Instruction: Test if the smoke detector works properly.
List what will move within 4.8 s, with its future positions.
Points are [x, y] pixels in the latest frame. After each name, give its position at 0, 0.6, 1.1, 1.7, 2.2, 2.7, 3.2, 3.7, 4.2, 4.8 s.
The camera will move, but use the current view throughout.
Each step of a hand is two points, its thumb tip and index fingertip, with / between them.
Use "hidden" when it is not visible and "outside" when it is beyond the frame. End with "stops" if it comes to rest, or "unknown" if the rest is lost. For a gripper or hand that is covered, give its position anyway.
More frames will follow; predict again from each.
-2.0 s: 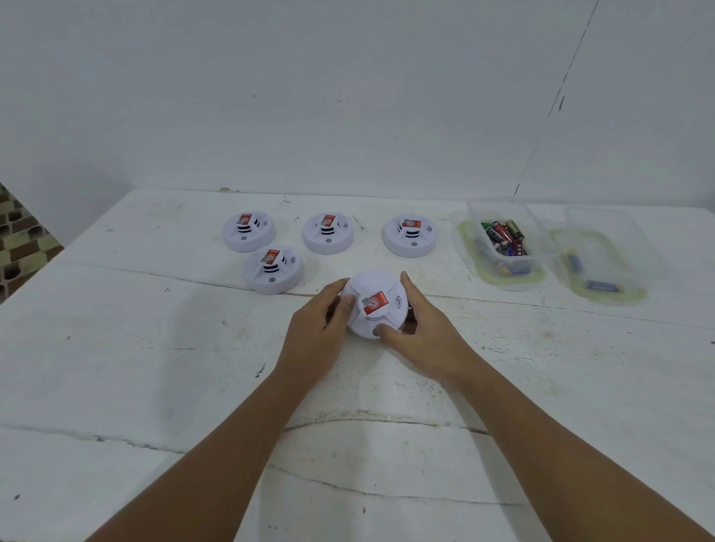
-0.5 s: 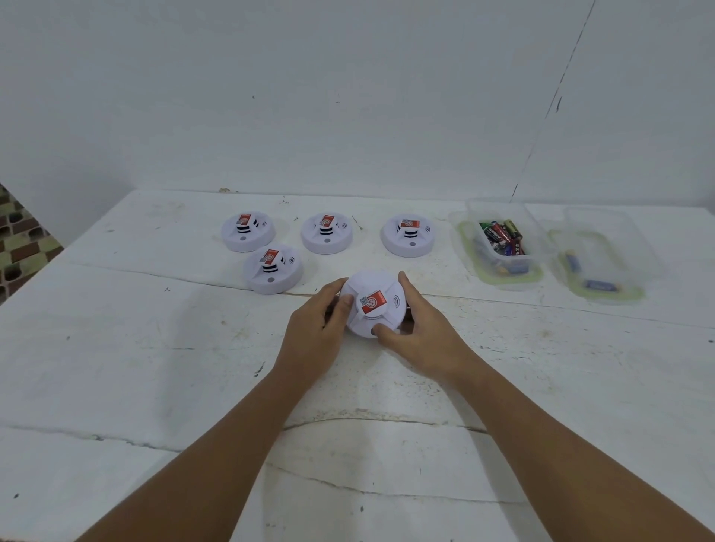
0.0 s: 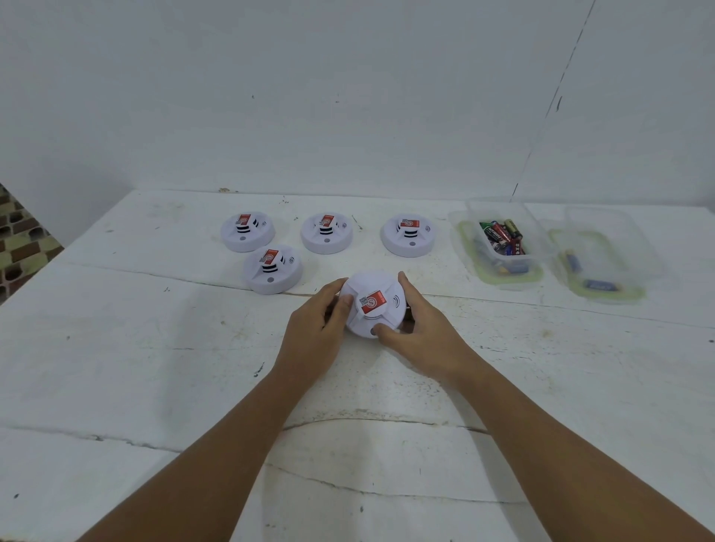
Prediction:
right hand: [373, 326]/[401, 268] [375, 329]/[398, 271] [373, 328]/[398, 269] [375, 329]/[400, 272] [376, 328]/[401, 271] [374, 329]/[399, 271] [375, 328]/[398, 272] [376, 328]/[399, 272] [374, 328]/[397, 271] [376, 328]/[384, 277]

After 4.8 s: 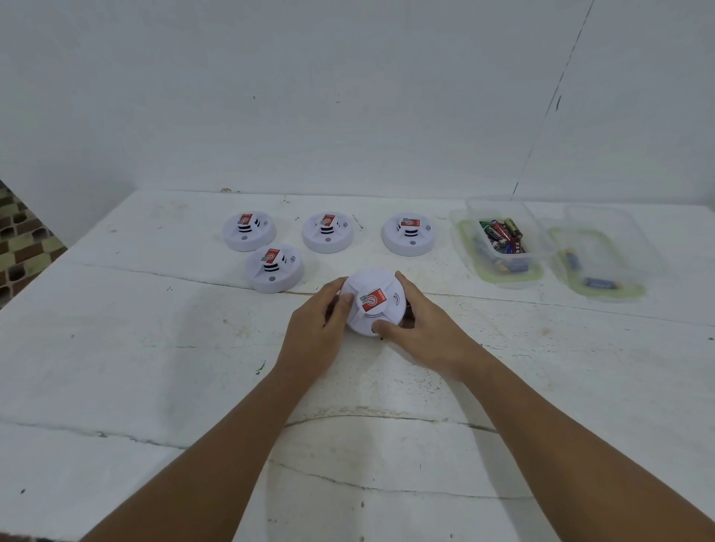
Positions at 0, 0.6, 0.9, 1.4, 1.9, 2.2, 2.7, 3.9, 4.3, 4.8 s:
white round smoke detector: [373, 302] [375, 303] [375, 303] [375, 303] [377, 302] [375, 303] [377, 304] [377, 305] [377, 301] [375, 270]
left hand: [346, 293]/[353, 278] [348, 293]/[356, 281] [348, 293]/[357, 281] [348, 294]/[358, 281] [350, 292]/[359, 279] [348, 292]/[356, 279] [350, 293]/[359, 278] [349, 293]/[358, 278] [351, 288]/[360, 276] [352, 255]/[353, 257]
right hand: [377, 326]/[384, 276] [379, 311]/[376, 279] [389, 306]/[378, 282] [391, 303]/[383, 278] [392, 300]/[388, 271] [392, 303]/[397, 269] [400, 304]/[404, 269] [403, 309]/[387, 282] [400, 304]/[401, 277] [369, 292]/[376, 264]

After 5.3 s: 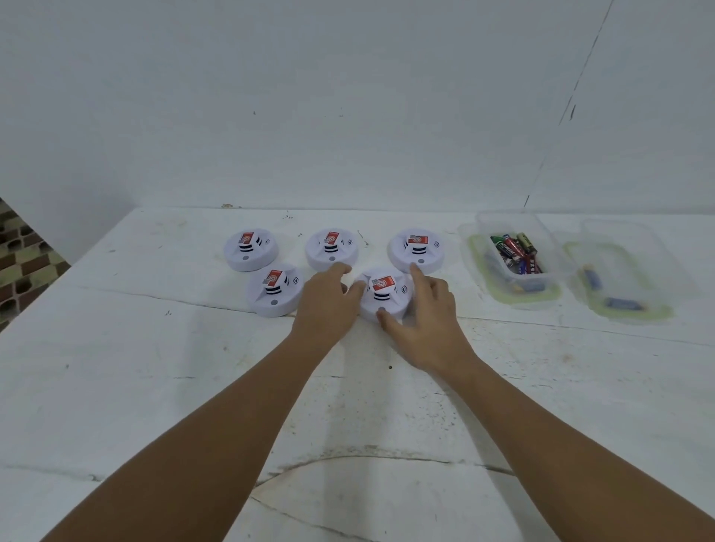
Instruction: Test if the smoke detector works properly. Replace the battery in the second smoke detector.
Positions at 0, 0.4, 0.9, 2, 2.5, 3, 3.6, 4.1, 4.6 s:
white round smoke detector: [276, 289] [272, 285] [275, 289] [325, 285] [330, 280] [335, 285] [328, 284] [301, 283] [320, 285]
white plastic mounting plate: hidden hidden hidden [330, 286] [334, 282] [339, 287] [360, 281] [386, 361] [392, 367]
blue and yellow battery: hidden hidden hidden hidden hidden hidden hidden [324, 288] [341, 293]
blue and yellow battery: hidden hidden hidden hidden hidden hidden [336, 301] [314, 285] [332, 288]
left hand: [359, 277]/[350, 265] [311, 290]/[288, 265] [304, 295]/[278, 266] [313, 239]/[347, 227] [311, 221]/[347, 236] [324, 237]/[353, 246] [319, 237]/[351, 244] [282, 241]/[316, 242] [303, 240]/[338, 241]
right hand: [383, 312]/[412, 266] [366, 302]/[370, 287] [339, 311]/[339, 294] [325, 307]/[340, 250] [327, 303]/[346, 248] [331, 312]/[339, 254] [349, 311]/[367, 249] [377, 375]/[381, 330] [352, 290]/[357, 270]

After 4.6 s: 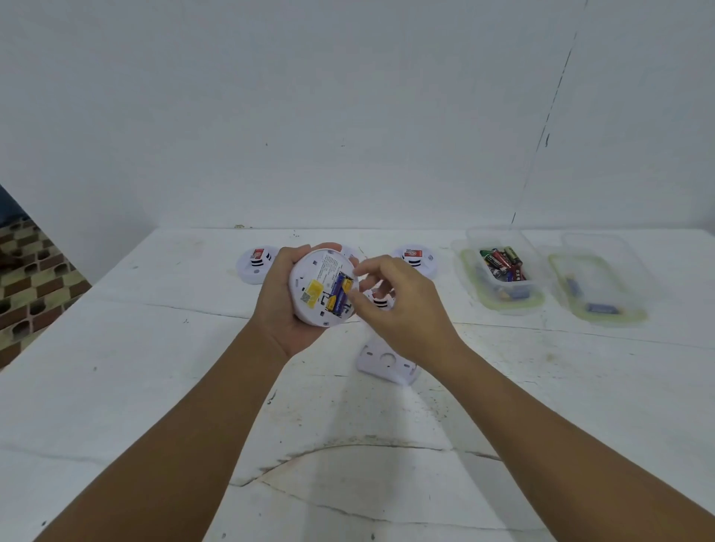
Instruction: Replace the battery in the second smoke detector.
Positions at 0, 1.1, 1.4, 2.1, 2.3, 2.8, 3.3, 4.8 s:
white round smoke detector: [324, 287] [338, 290] [341, 289] [347, 291] [344, 290] [345, 294] [341, 291] [361, 294]
blue and yellow battery: [343, 296] [358, 292] [367, 283] [392, 288] [390, 295] [391, 296] [383, 304] [404, 297]
blue and yellow battery: [335, 292] [352, 293] [355, 293] [359, 294] [357, 293] [358, 294] [356, 294] [377, 294]
left hand: [310, 250]/[340, 251] [330, 253]/[356, 254] [330, 252]/[356, 254] [338, 255]/[361, 255] [334, 254]/[359, 256] [336, 255]/[357, 254] [332, 254]/[356, 253] [353, 258]/[375, 259]
right hand: [352, 292]/[357, 276] [361, 294]/[367, 286] [362, 289]/[372, 282] [383, 286]/[372, 285] [365, 292]/[367, 288] [361, 296]/[364, 286] [354, 308]/[356, 297] [372, 306]/[378, 293]

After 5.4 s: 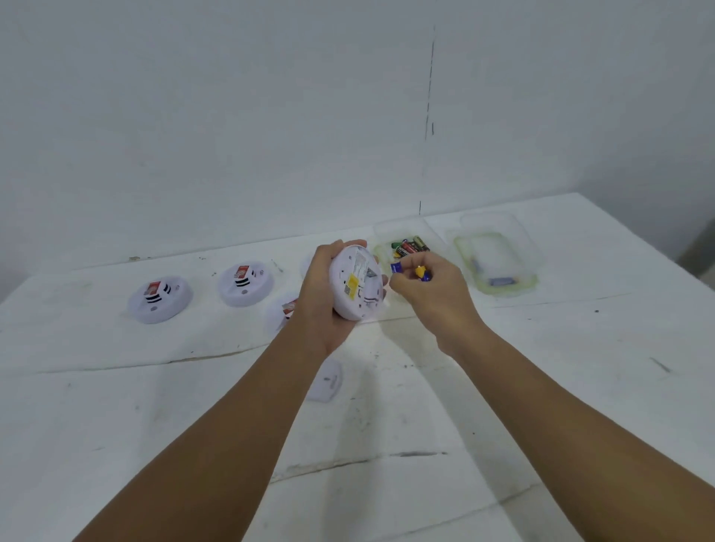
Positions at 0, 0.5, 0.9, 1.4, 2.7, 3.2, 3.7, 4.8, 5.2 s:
white round smoke detector: [356, 283] [429, 260] [426, 256] [411, 254] [363, 264] [367, 268] [360, 268] stops
blue and yellow battery: [423, 273] [510, 246] [511, 244] hidden [507, 257] stops
blue and yellow battery: [398, 268] [495, 243] [489, 258] stops
left hand: [343, 246]/[366, 252] [420, 225]/[445, 233] [415, 221]/[438, 229] [399, 219]/[423, 225] [347, 235]/[375, 236] [351, 238]/[377, 242] [344, 238]/[370, 243] stops
right hand: [391, 277]/[396, 270] [499, 247]/[494, 244] [510, 242]/[503, 241] [502, 247]/[510, 211] [424, 258]/[406, 266] [434, 259]/[418, 273] [416, 253]/[412, 254] [411, 260]/[404, 261] [407, 267]/[394, 265]

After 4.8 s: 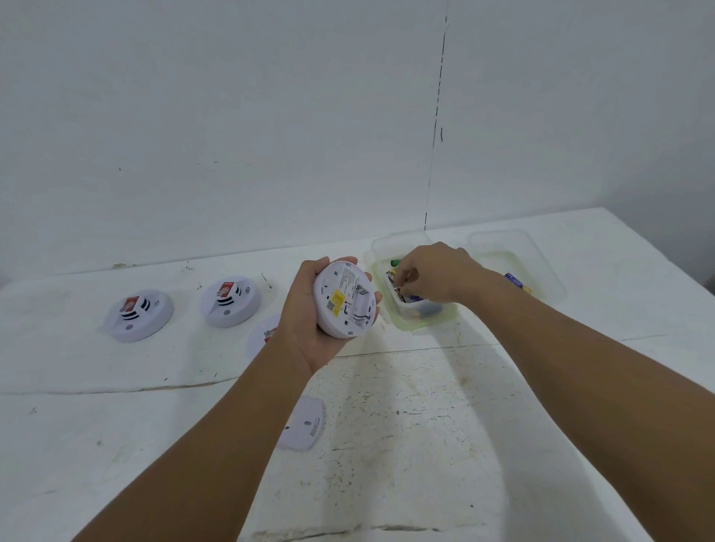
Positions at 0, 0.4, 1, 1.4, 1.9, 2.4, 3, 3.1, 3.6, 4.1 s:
white round smoke detector: [345, 300] [346, 297] [342, 298] [323, 305] [257, 352] [218, 383] [225, 372] [227, 370] stops
black and silver battery: hidden hidden [397, 268] [368, 253] [292, 340] [245, 374] [244, 373] [247, 373] [252, 369] [255, 370]
left hand: [328, 263]/[357, 270] [328, 261]/[357, 266] [324, 262]/[352, 269] [307, 267]/[333, 271] [232, 313]/[263, 308] [196, 345]/[229, 329] [203, 338]/[235, 321] [205, 336]/[238, 319] stops
right hand: [407, 285]/[399, 285] [402, 292]/[388, 289] [401, 280]/[392, 269] [365, 257]/[353, 242] [286, 339]/[288, 326] [242, 371]/[257, 362] [244, 373]/[249, 351] [245, 373]/[252, 351] [243, 371]/[258, 343] [245, 374]/[263, 347]

